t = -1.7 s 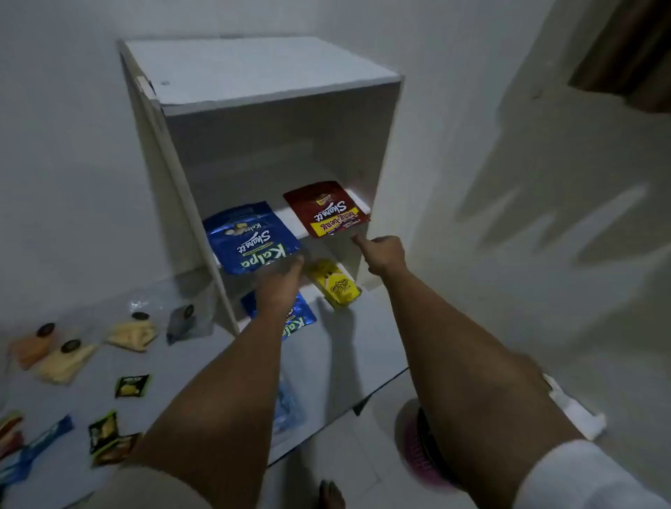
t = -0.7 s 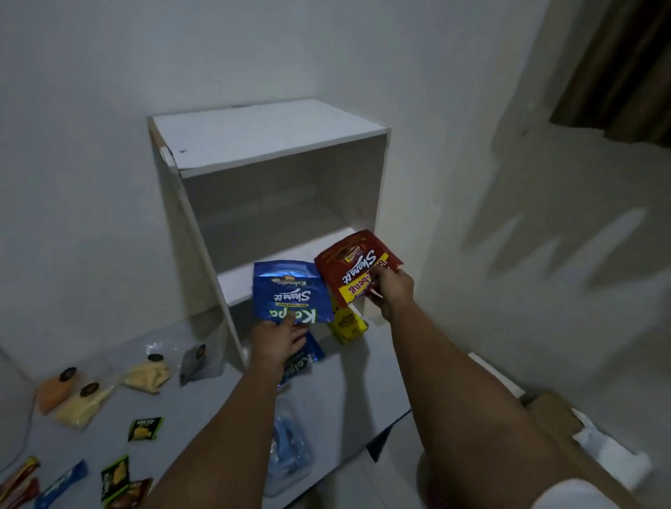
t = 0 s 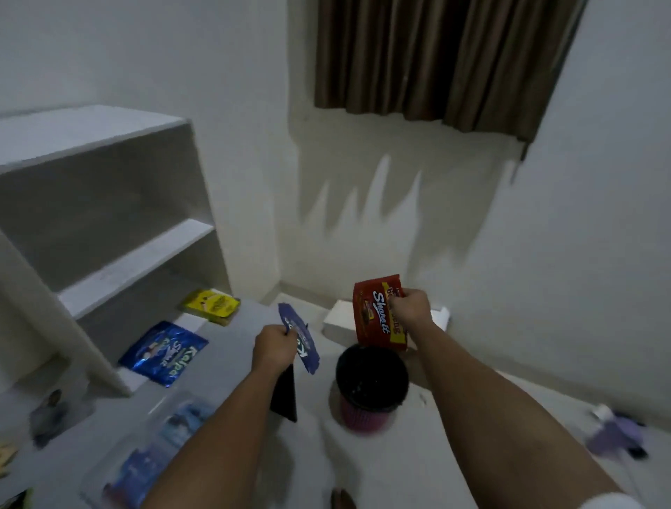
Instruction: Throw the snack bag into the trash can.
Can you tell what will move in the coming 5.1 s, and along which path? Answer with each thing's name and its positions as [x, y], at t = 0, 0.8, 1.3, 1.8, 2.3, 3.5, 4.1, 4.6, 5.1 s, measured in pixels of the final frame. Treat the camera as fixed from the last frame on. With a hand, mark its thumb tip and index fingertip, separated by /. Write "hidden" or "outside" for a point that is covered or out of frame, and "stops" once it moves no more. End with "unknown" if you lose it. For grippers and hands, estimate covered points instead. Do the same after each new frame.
blue Kalpa snack bag: [300, 338] [363, 383] [369, 357] [357, 374] [357, 374] [357, 374] [357, 374] [357, 374] hidden
red Beng-Beng snack bag: [380, 312] [402, 380] [374, 370] [367, 388] stops
blue Kalpa snack bag: [164, 353] [164, 353] [164, 353] [164, 353] [164, 353] [169, 341] [178, 327] [268, 299] [364, 304]
yellow snack bag: [211, 305] [211, 305] [211, 305] [211, 305] [211, 305] [208, 309] [230, 297] [315, 287] [409, 310]
left hand: [293, 330]/[294, 346] [362, 353]/[362, 357] [367, 338]/[367, 339] [313, 308]/[309, 313] [207, 320]/[203, 325] [175, 357]/[149, 374] [171, 334]/[170, 336] [259, 304]/[261, 298] [360, 302]/[360, 301]
right hand: [391, 302]/[384, 302] [409, 346]/[406, 351] [383, 330]/[383, 335] [338, 308]/[341, 312] [261, 289]/[265, 287] [205, 309]/[225, 308] [239, 296]/[243, 295] [323, 288]/[326, 285] [418, 311]/[418, 307]

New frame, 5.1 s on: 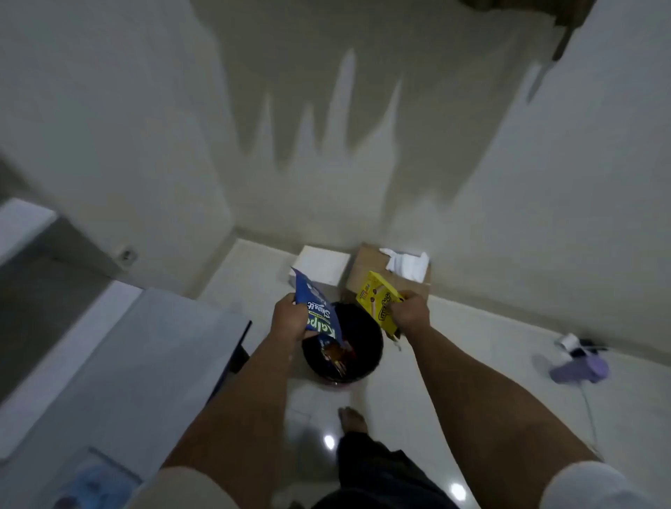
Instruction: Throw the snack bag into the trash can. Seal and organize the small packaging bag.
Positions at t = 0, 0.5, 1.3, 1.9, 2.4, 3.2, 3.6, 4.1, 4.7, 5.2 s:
blue Kalpa snack bag: [317, 309] [350, 317] [327, 358] hidden hidden hidden hidden hidden hidden hidden
yellow snack bag: [380, 302] [371, 312] [323, 342] hidden hidden hidden hidden hidden hidden hidden
left hand: [310, 306]/[312, 302] [346, 315]/[343, 317] [256, 338]/[256, 350] outside outside outside outside unknown
right hand: [392, 309]/[391, 300] [377, 312]/[380, 312] [297, 324]/[302, 333] outside outside outside outside unknown

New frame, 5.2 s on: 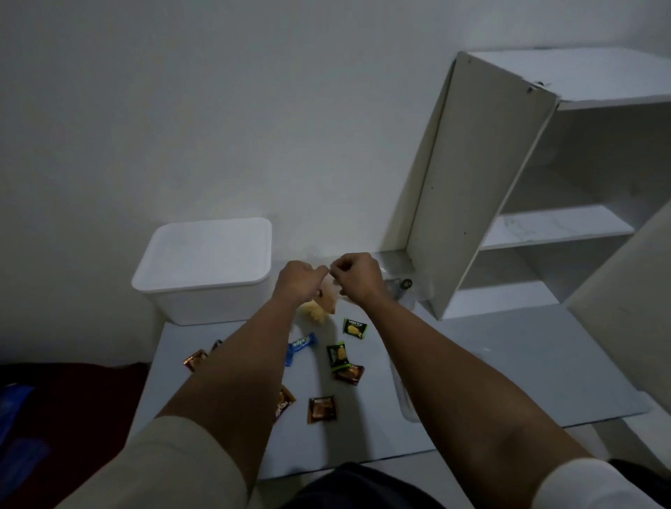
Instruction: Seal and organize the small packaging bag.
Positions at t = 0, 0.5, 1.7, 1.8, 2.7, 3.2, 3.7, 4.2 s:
small clear bag of orange snacks: [328, 292] [382, 286] [412, 274] [418, 269] [386, 266] [344, 265] [316, 269] [313, 278]
left hand: [323, 270]/[318, 285] [375, 259]/[365, 266] [409, 241]/[411, 252] [413, 236]/[418, 244] [362, 230]/[373, 238] [340, 230]/[340, 238] [302, 235]/[311, 241] [312, 241]/[315, 249]
right hand: [333, 269]/[330, 274] [388, 269]/[390, 271] [424, 239]/[418, 242] [423, 235]/[420, 238] [406, 224]/[407, 229] [359, 230]/[361, 235] [327, 237]/[325, 241] [320, 246]/[319, 249]

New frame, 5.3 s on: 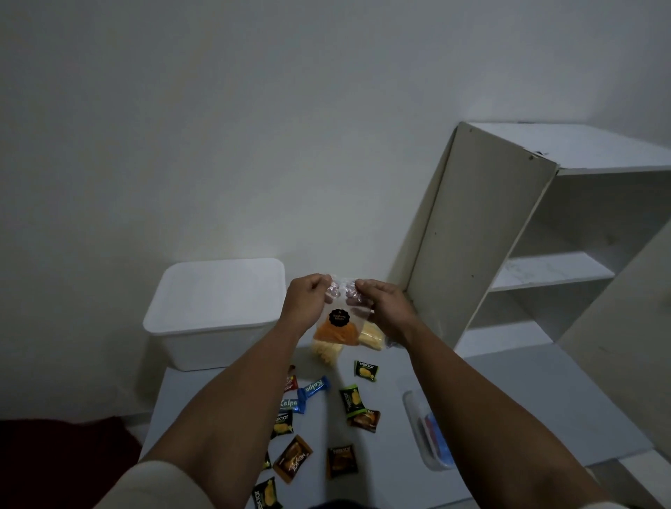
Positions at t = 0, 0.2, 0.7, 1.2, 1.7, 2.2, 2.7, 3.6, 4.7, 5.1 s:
small clear bag of orange snacks: [339, 317] [339, 320] [329, 331] [330, 326] [331, 311] [344, 308] [336, 305] [336, 308] [342, 298] [323, 294]
left hand: [325, 276]/[335, 286] [330, 277]/[328, 275] [314, 292]/[322, 300] [322, 297]/[327, 311] [331, 284]/[330, 298] [335, 286]/[338, 301] [330, 294]/[335, 306] [328, 284]/[333, 298] [328, 280]/[333, 281] [316, 299]/[318, 302]
right hand: [357, 284]/[350, 289] [358, 285]/[349, 290] [333, 296]/[327, 293] [337, 301]/[335, 306] [342, 290]/[342, 296] [348, 282]/[346, 284] [346, 303]/[344, 301] [343, 291]/[343, 295] [354, 298]/[352, 298] [332, 292]/[327, 291]

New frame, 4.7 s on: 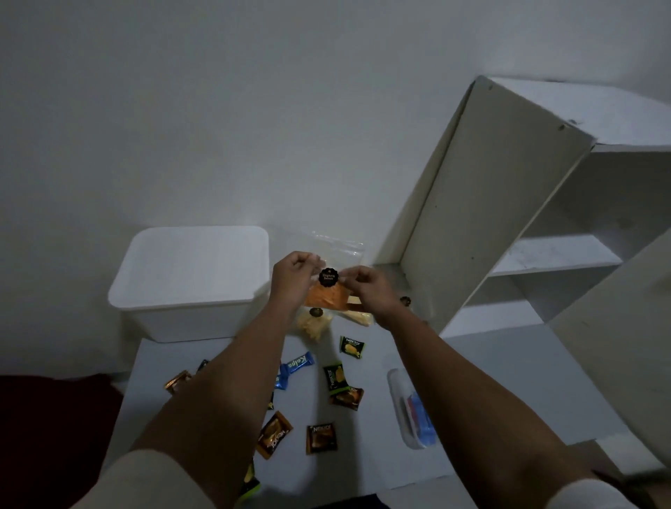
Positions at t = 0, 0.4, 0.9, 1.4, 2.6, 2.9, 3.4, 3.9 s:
small clear bag of orange snacks: [328, 279] [309, 269] [282, 266] stops
small clear bag of yellow sticks: [315, 322] [315, 322] [315, 322] [320, 318] [309, 311] [310, 326] [354, 347] [404, 363]
left hand: [313, 259]/[318, 261] [302, 274]/[304, 277] [287, 268]/[288, 269] [313, 299]/[306, 297] [310, 267]/[314, 289] [313, 296]/[317, 303] [350, 334]/[341, 349] [399, 350]/[400, 332]
right hand: [342, 281]/[339, 280] [319, 266]/[313, 265] [291, 265]/[289, 265] [325, 293]/[330, 291] [321, 280]/[317, 287] [334, 301]/[319, 303] [365, 323]/[365, 329] [420, 347]/[419, 353]

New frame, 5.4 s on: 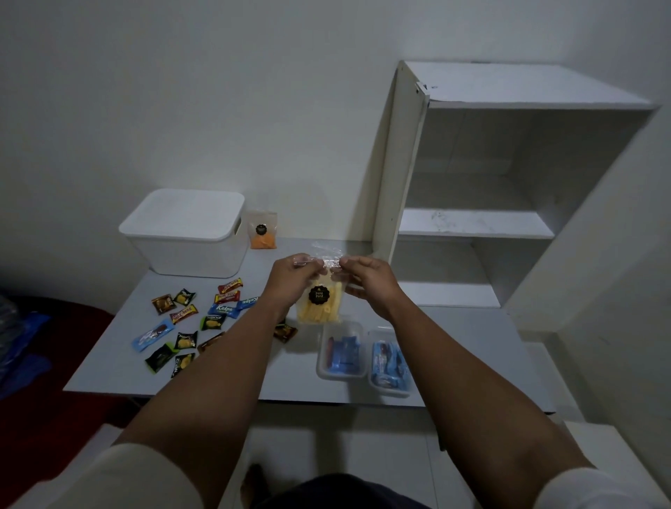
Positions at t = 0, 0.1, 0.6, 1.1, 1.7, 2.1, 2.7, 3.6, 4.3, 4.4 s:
small clear bag of yellow sticks: [320, 294] [324, 296] [326, 302] [296, 310] [255, 270] [224, 261] [215, 267] [220, 262] [233, 258] [230, 262]
left hand: [320, 263]/[323, 268] [322, 264]/[326, 270] [311, 268]/[320, 274] [292, 276]/[299, 282] [247, 237]/[257, 246] [228, 229]/[232, 233] [210, 235]/[216, 245] [225, 227]/[230, 234] [225, 220]/[216, 242] [229, 221]/[225, 243]
right hand: [343, 263]/[337, 265] [345, 263]/[339, 265] [335, 270]/[336, 272] [306, 274]/[305, 278] [268, 244]/[268, 249] [248, 231]/[246, 235] [229, 241]/[230, 245] [228, 232]/[230, 238] [244, 236]/[245, 242] [239, 237]/[241, 241]

